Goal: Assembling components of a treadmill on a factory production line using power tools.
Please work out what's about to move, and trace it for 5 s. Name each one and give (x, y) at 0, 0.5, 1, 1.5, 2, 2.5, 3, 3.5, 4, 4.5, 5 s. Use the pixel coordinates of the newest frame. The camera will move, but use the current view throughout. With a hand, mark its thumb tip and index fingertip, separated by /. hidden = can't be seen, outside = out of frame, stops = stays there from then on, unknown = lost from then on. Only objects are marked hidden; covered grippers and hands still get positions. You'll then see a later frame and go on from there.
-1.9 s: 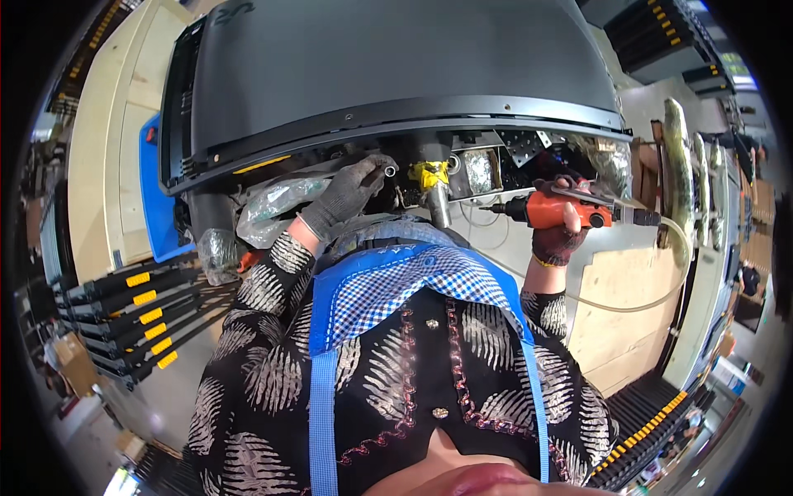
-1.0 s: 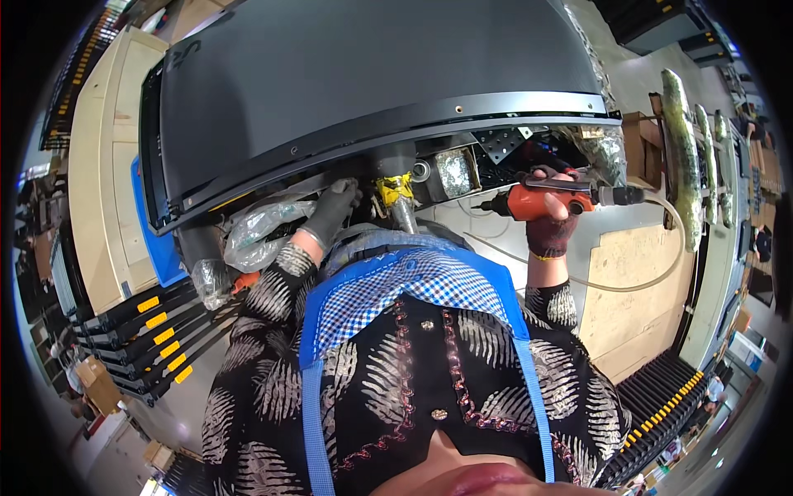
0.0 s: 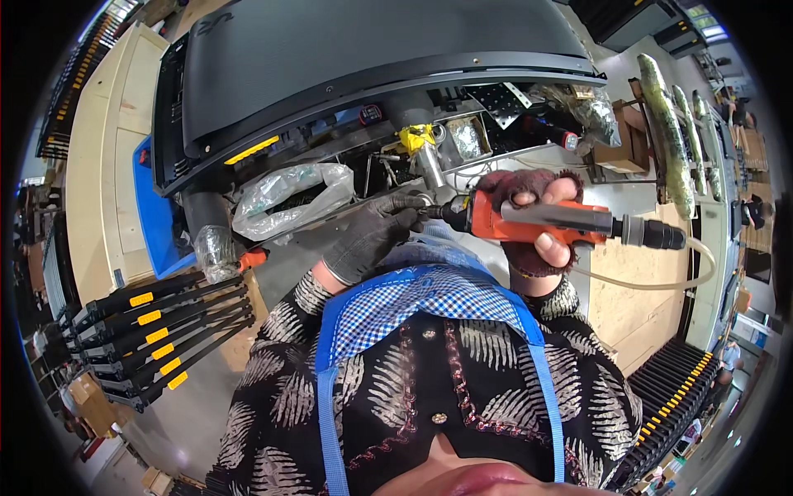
orange pneumatic screwdriver: (539, 221) (616, 173) (644, 100) (607, 30) (606, 31) (614, 36) (614, 38) (612, 30) (634, 80) (614, 86) (531, 22)
left hand: (412, 205)/(423, 202) (512, 139)/(520, 133) (573, 73)/(570, 62) (554, 117)/(557, 111) (537, 113)/(533, 114) (515, 106)/(515, 110) (501, 113)/(504, 115) (493, 112)/(496, 113) (507, 100)/(513, 102) (498, 100)/(499, 96) (470, 102)/(473, 96)
right hand: (542, 239)/(547, 199) (609, 183)/(618, 162) (634, 89)/(644, 89) (595, 24)/(596, 18) (591, 19)/(589, 17) (600, 24)/(599, 19) (599, 26)/(598, 22) (600, 22)/(599, 10) (643, 91)/(636, 66) (615, 96)/(608, 69) (514, 23)/(510, 7)

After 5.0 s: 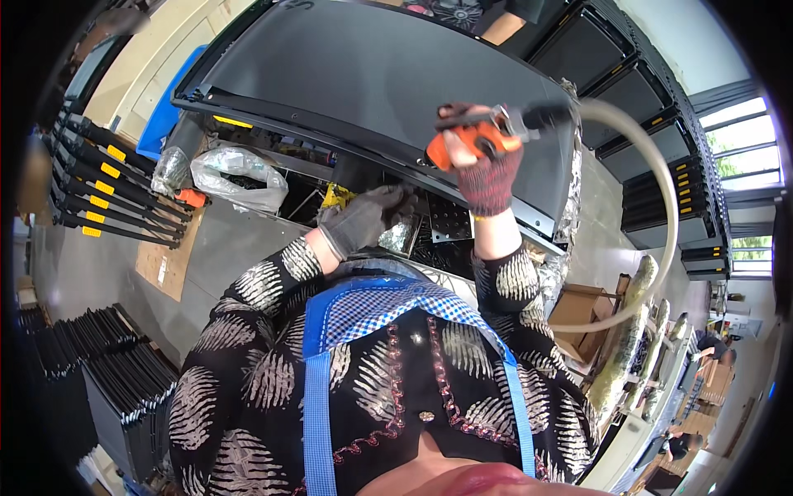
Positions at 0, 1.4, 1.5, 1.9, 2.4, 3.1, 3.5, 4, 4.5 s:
orange pneumatic screwdriver: (473, 139) (363, 126) (313, 132) (225, 136) (178, 121) (155, 94) (171, 69) (188, 51) (188, 47)
left hand: (402, 194)/(411, 191) (312, 170)/(318, 166) (314, 175)/(323, 166) (269, 166)/(284, 166) (234, 155)/(252, 158) (219, 125)/(233, 127) (217, 98)/(228, 97) (260, 142)/(266, 113) (260, 142)/(272, 116)
right hand: (449, 132)/(461, 115) (414, 171)/(445, 132) (365, 179)/(394, 139) (269, 160)/(290, 130) (228, 141)/(234, 105) (191, 105)/(198, 77) (190, 73)/(198, 55) (198, 56)/(196, 48) (194, 57)/(197, 41)

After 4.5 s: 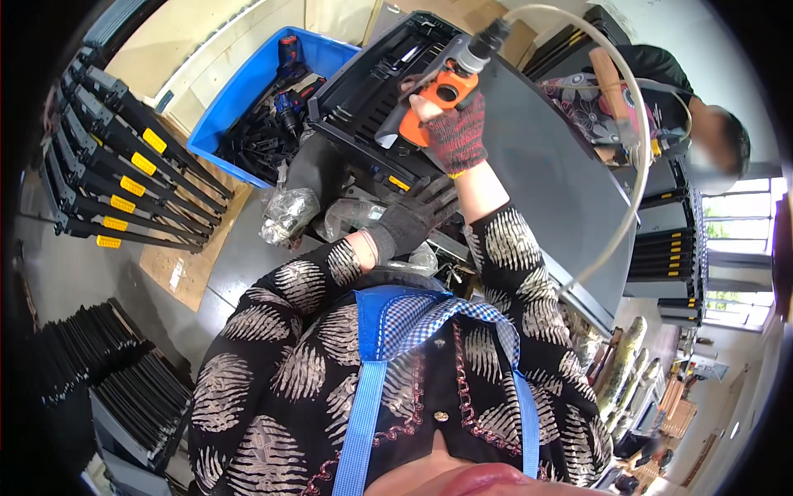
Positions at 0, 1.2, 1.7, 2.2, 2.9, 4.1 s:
orange pneumatic screwdriver: (441, 97) (524, 345) (509, 338) stops
left hand: (438, 224)/(459, 203) (476, 229)/(512, 211) unknown
right hand: (414, 99)/(423, 76) (513, 334)/(520, 337) (495, 331)/(499, 336) (412, 396)/(421, 396) outside (345, 448)/(329, 449)

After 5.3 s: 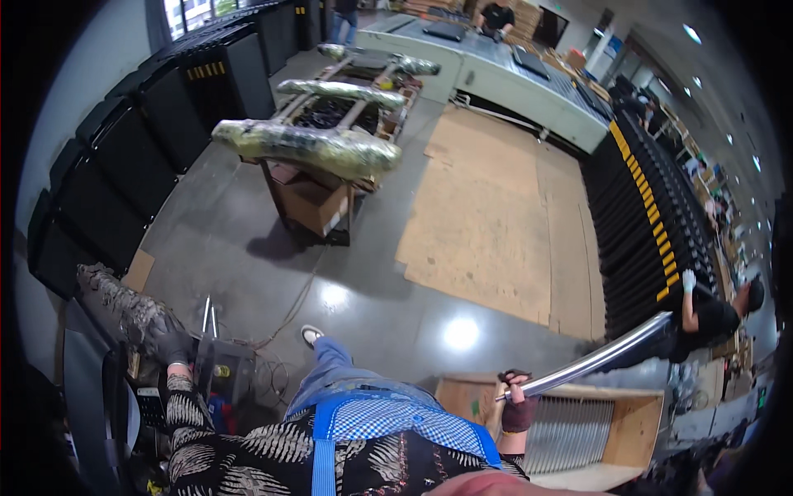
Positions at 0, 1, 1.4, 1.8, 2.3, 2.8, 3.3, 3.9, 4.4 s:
shiny steel roller: (589, 362) (137, 203) (92, 252) (84, 277) hidden hidden hidden hidden hidden
left hand: (173, 317)/(157, 319) (125, 362)/(112, 372) (114, 381)/(116, 383) (110, 370)/(112, 378) (118, 367)/(119, 381) (127, 375)/(129, 383) (127, 355)/(126, 361) (172, 390)/(172, 398) (229, 398)/(231, 403)
right hand: (513, 386)/(515, 379) (172, 218)/(173, 212) (117, 216)/(111, 210) (87, 243)/(80, 244) (76, 298)/(72, 308) (76, 302)/(75, 306) (82, 291)/(80, 295) (77, 285)/(76, 286) (150, 299)/(154, 289)

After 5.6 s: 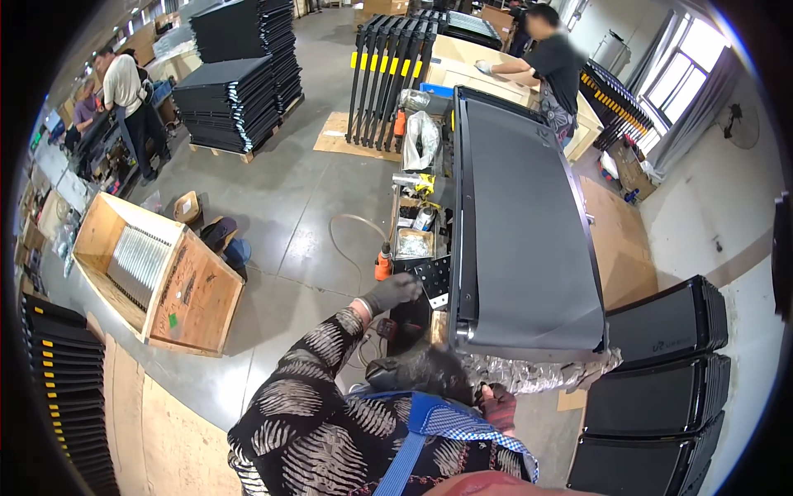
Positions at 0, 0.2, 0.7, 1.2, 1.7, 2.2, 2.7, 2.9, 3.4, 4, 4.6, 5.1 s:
left hand: (414, 292)/(417, 291) (363, 279)/(365, 275) (376, 342)/(382, 339) (373, 340)/(377, 335) (386, 365)/(393, 354) (360, 370)/(369, 371) (343, 355)/(350, 345) (337, 345)/(349, 343) (340, 343)/(350, 342) (343, 349)/(348, 343) (343, 352)/(348, 345) (337, 347)/(344, 342)
right hand: (483, 388)/(484, 397) (482, 386)/(482, 394) (482, 385)/(482, 394) (479, 383)/(479, 393) (400, 379)/(403, 368) (359, 360)/(360, 350) (401, 226)/(404, 224) (412, 239)/(419, 240) (415, 246)/(418, 248) (418, 242)/(420, 244) (414, 240)/(419, 243) (414, 223)/(417, 221)

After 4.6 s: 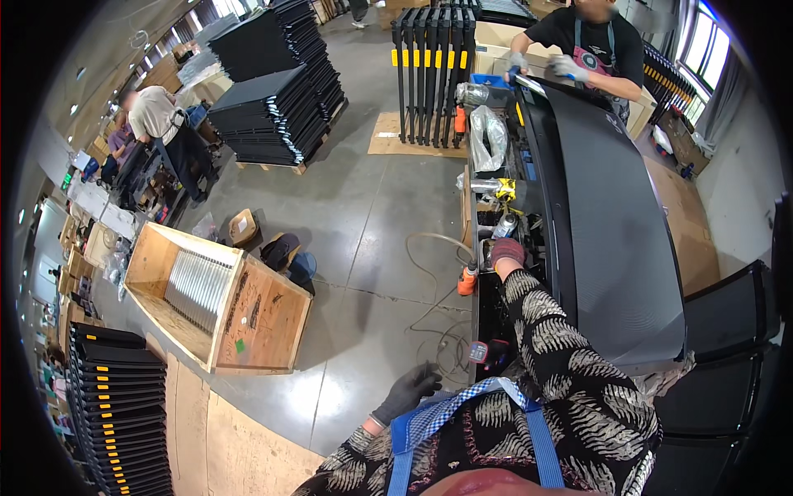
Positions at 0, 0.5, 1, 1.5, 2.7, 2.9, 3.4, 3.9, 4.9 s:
long black bolts: hidden (422, 370) (447, 340) (476, 346) (470, 354) (470, 349) (473, 359) (447, 368) (406, 380)
left hand: (432, 376)/(436, 366) (427, 372)/(434, 365) (446, 354)/(445, 324) (474, 364)/(474, 329) (465, 369)/(470, 339) (465, 364)/(465, 331) (470, 369)/(471, 332) (456, 381)/(480, 353) (416, 384)/(426, 382)
right hand: (494, 244)/(499, 247) (495, 228)/(497, 225) (487, 286)/(480, 280) (492, 345)/(486, 339) (486, 362)/(484, 355) (480, 372)/(475, 368) (487, 357)/(480, 353) (478, 371)/(471, 367) (488, 318)/(490, 312)

